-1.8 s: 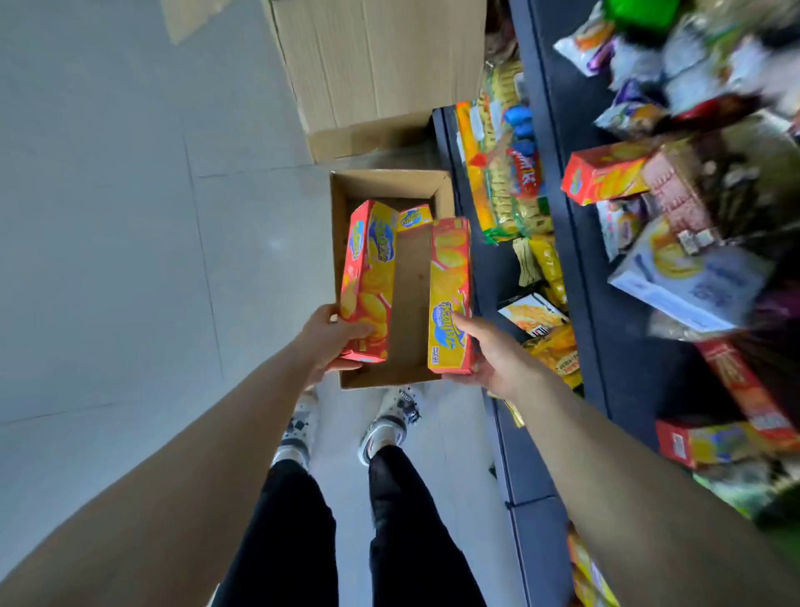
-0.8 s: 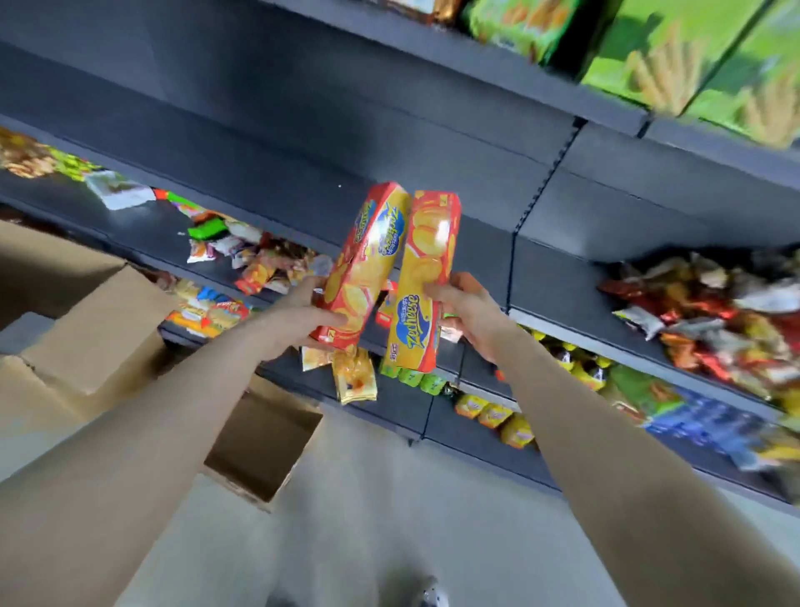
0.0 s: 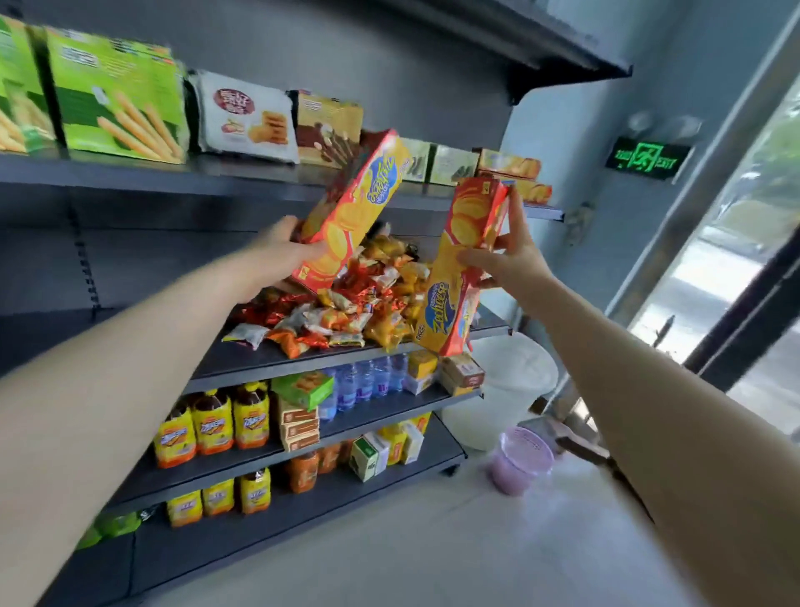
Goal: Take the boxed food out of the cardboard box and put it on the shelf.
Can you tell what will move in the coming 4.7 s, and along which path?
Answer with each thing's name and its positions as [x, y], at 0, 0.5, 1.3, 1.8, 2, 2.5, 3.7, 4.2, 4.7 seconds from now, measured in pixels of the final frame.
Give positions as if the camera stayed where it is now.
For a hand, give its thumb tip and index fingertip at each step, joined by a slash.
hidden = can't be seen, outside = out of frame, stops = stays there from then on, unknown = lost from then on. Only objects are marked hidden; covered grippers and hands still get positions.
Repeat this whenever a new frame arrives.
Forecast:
red and yellow Zecheese box: [350, 210] [486, 180] [510, 134] [544, 148] [552, 160] [551, 160] [534, 163] [555, 162] hidden
red and yellow Zecheese box: [460, 265] [547, 267] [540, 178] [518, 192] [517, 193] [517, 193] [517, 193] [517, 193] hidden
left hand: [333, 242]/[319, 228] [452, 200]/[437, 173] [478, 135]/[462, 118] [513, 143]/[498, 131] [520, 150]/[513, 143] [521, 151]/[510, 141] [492, 162]/[492, 149] [479, 156]/[479, 146] [361, 251]/[355, 234]
right hand: [461, 255]/[513, 186] [560, 234]/[590, 216] [567, 171]/[576, 164] [546, 197]/[543, 182] [556, 161]/[558, 154] [562, 159]/[555, 158] [527, 167]/[517, 155] [504, 161]/[497, 154] [389, 235]/[380, 223]

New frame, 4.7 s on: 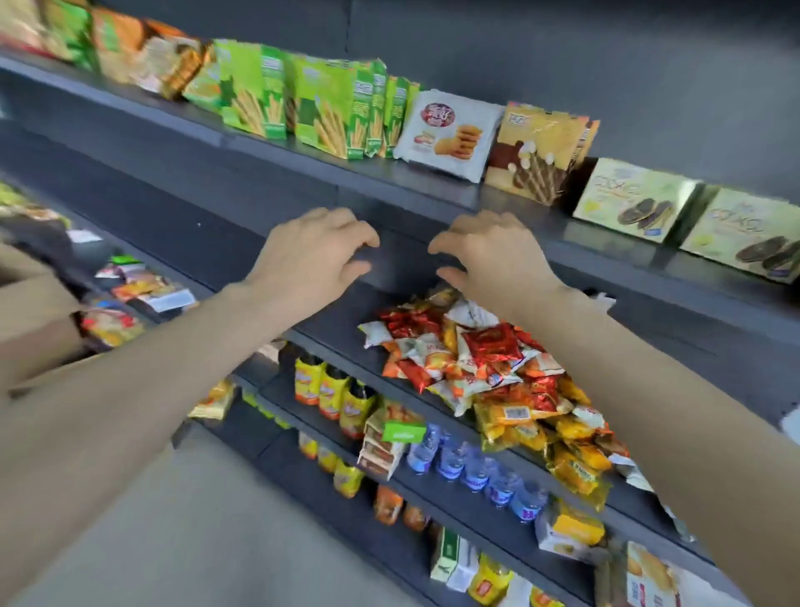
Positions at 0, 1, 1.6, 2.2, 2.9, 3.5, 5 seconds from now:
red and yellow Zecheese box: hidden [87, 398] [87, 398] [87, 398] [91, 396] [98, 407] [39, 251]
left hand: [363, 264]/[370, 242] outside outside [55, 403]/[50, 396] [72, 421]/[69, 405] [79, 421]/[77, 412] [14, 250]/[24, 243]
right hand: [448, 270]/[442, 249] [38, 278]/[27, 270] [44, 308]/[41, 302] [80, 389]/[77, 383] [115, 400]/[107, 386] [123, 422]/[124, 404] [74, 262]/[76, 258]

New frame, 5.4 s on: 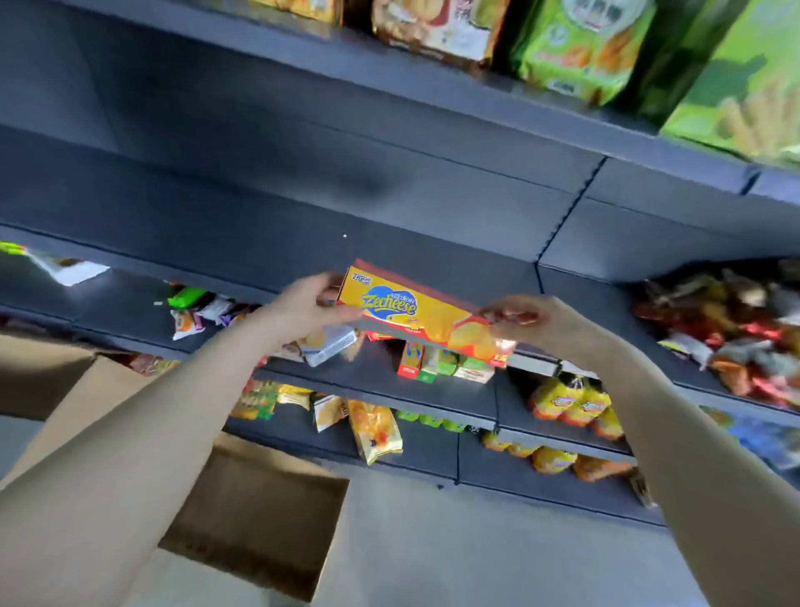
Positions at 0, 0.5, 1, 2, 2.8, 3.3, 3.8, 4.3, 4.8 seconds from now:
red and yellow Zecheese box: [425, 315] outside outside outside outside outside outside outside outside
left hand: [362, 318]/[360, 294] [758, 302]/[747, 280] outside outside outside outside outside outside outside
right hand: [490, 334]/[482, 319] outside outside outside outside outside outside outside outside

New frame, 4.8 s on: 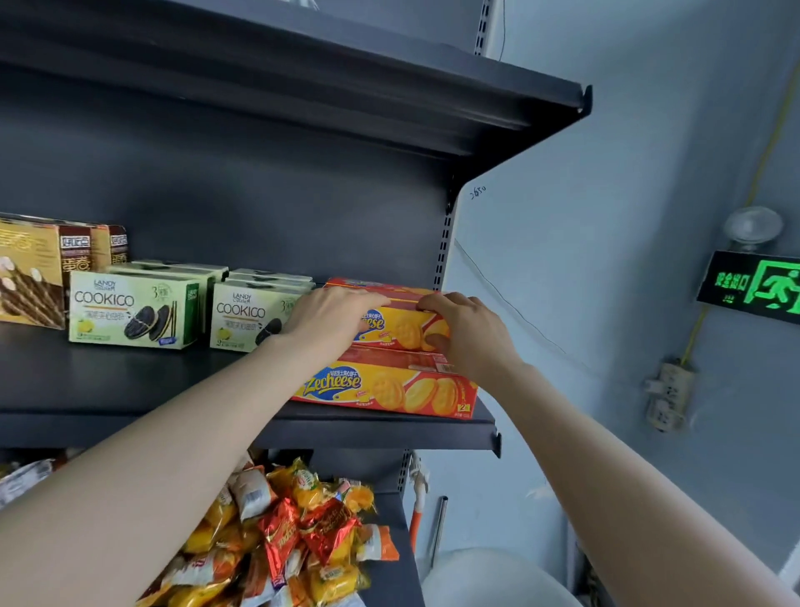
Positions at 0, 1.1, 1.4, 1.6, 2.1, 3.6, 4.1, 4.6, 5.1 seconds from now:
red and yellow Zecheese box: [385, 386] [385, 386] [385, 386] [385, 386] [385, 386] [385, 386] [367, 383] [386, 372] [386, 367]
red and yellow Zecheese box: [400, 325] [395, 314] [392, 311] [397, 316] [401, 320] [384, 305] [390, 308] stops
left hand: [369, 312]/[387, 285] [384, 313]/[403, 280] [386, 323]/[384, 277] [386, 323]/[358, 263] [383, 319]/[367, 263] [379, 299]/[373, 282] [335, 387]/[344, 333] [358, 378]/[363, 328] [364, 374]/[364, 318]
right hand: [430, 332]/[421, 300] [423, 319]/[419, 289] [407, 294]/[415, 284] [420, 273]/[428, 276] [407, 276]/[418, 285] [402, 295]/[405, 290] [374, 377]/[402, 362] [397, 371]/[421, 340] [401, 364]/[419, 334]

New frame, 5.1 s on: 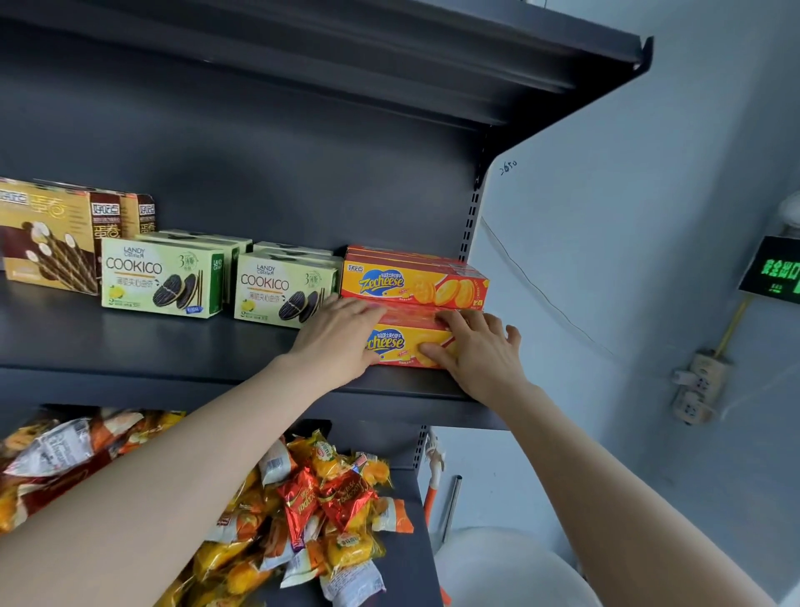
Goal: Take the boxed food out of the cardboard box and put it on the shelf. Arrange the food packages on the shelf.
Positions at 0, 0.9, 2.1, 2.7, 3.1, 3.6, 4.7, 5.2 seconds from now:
red and yellow Zecheese box: [408, 344] [403, 344] [413, 329] stops
pale green Cookico box: [160, 278] [160, 278] [160, 278] [160, 278] [160, 278] [160, 278] [160, 278] [177, 280]
pale green Cookico box: [284, 292] [284, 292] [284, 292] [284, 292] [284, 292] [284, 292] [284, 292] [300, 287]
left hand: [386, 350]/[387, 293] [365, 309]/[361, 314] [356, 290]/[392, 252] [379, 301]/[370, 247] [404, 300]/[368, 240] [400, 305]/[383, 256] [215, 292]/[216, 214] [252, 284]/[261, 242]
right hand: [424, 341]/[442, 312] [444, 337]/[438, 316] [436, 309]/[444, 275] [442, 302]/[477, 278] [453, 254]/[461, 274] [461, 248]/[464, 263] [283, 307]/[278, 238] [301, 312]/[308, 262]

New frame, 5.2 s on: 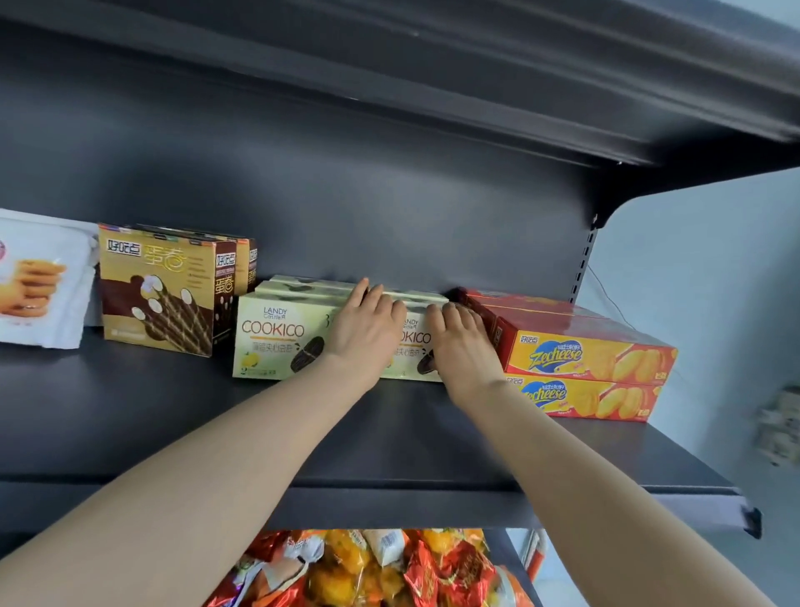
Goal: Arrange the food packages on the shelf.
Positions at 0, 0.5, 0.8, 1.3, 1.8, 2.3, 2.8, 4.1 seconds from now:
pale green Cookico box: [298, 338] [296, 341] [295, 338] [305, 332] [307, 341] [307, 341] [307, 341] [314, 336]
pale green Cookico box: [428, 342] [412, 344] [425, 345] [424, 343] [420, 350] [420, 350] [420, 350] [411, 337]
left hand: [386, 341]/[393, 294] [368, 353]/[365, 256] [306, 368]/[310, 279] [308, 358]/[319, 290] [311, 269]/[295, 269] [313, 278]/[297, 286] [320, 276]/[296, 299] [324, 368]/[350, 289]
right hand: [431, 371]/[438, 313] [408, 361]/[420, 292] [330, 369]/[347, 300] [337, 374]/[343, 312] [387, 277]/[398, 286] [395, 271]/[404, 291] [399, 269]/[410, 292] [375, 367]/[379, 295]

